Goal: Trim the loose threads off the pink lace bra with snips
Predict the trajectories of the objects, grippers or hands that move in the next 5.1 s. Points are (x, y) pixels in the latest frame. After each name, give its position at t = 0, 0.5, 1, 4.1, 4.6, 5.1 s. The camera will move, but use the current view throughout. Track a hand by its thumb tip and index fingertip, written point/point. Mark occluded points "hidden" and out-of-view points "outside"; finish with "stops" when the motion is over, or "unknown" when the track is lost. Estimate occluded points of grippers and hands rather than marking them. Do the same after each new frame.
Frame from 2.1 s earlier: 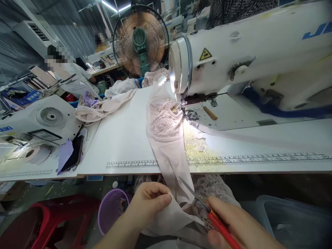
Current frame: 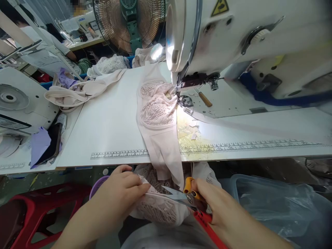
red and orange handled snips: (195, 204) (218, 198) (257, 188) hidden (213, 190) (212, 189)
pink lace bra: (161, 206) (157, 212) (206, 229) (176, 206) (172, 213) (172, 210)
left hand: (140, 191)/(152, 192) (147, 180)/(147, 152) (210, 199)/(208, 150) (187, 179)/(185, 184) (181, 192)/(179, 187) (182, 189)/(178, 189)

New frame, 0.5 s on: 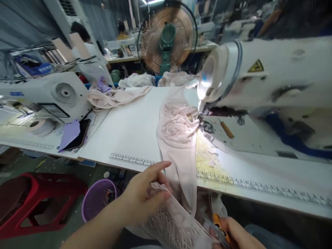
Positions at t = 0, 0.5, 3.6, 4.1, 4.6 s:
red and orange handled snips: (238, 232) (287, 231) hidden (229, 225) (227, 223)
pink lace bra: (174, 225) outside (190, 227) stops
left hand: (165, 191)/(170, 164) (231, 230)/(238, 177) (205, 202)/(201, 207) (202, 211)/(196, 207) (202, 209)/(194, 210)

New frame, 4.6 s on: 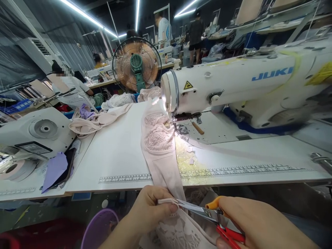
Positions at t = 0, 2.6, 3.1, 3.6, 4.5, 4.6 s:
red and orange handled snips: (216, 217) (217, 222) (205, 208) (208, 211) (221, 209) (220, 209)
pink lace bra: (175, 232) (183, 233) (182, 232) (181, 231) stops
left hand: (182, 208)/(181, 213) (191, 214)/(192, 218) (187, 212)/(191, 208) (186, 213)/(190, 209) (181, 205)/(186, 214) (181, 206)/(186, 215)
right hand: (213, 231)/(223, 228) (216, 230)/(226, 237) (184, 217)/(194, 213) (197, 222)/(200, 212) (216, 217)/(225, 213) (220, 214)/(227, 213)

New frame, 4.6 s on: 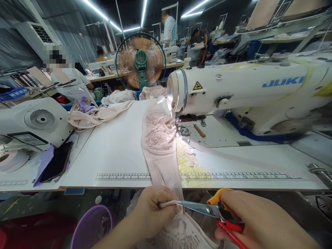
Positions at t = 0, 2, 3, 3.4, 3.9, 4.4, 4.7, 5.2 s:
red and orange handled snips: (219, 213) (219, 219) (210, 208) (219, 214) (210, 222) (215, 224) (211, 219) (213, 224)
pink lace bra: (179, 232) (178, 232) (182, 231) (184, 234) (178, 234) (180, 241) (181, 243) (181, 245)
left hand: (182, 208)/(185, 218) (187, 210)/(189, 213) (175, 209)/(174, 211) (178, 214)/(177, 211) (178, 208)/(169, 207) (180, 215)/(176, 213) (182, 219)/(178, 218) (184, 220)/(180, 223)
right hand: (218, 217)/(226, 217) (217, 235)/(226, 228) (193, 219)/(187, 209) (198, 219)/(193, 209) (190, 225)/(195, 224) (189, 218)/(193, 216) (182, 214)/(192, 211) (183, 216)/(194, 216)

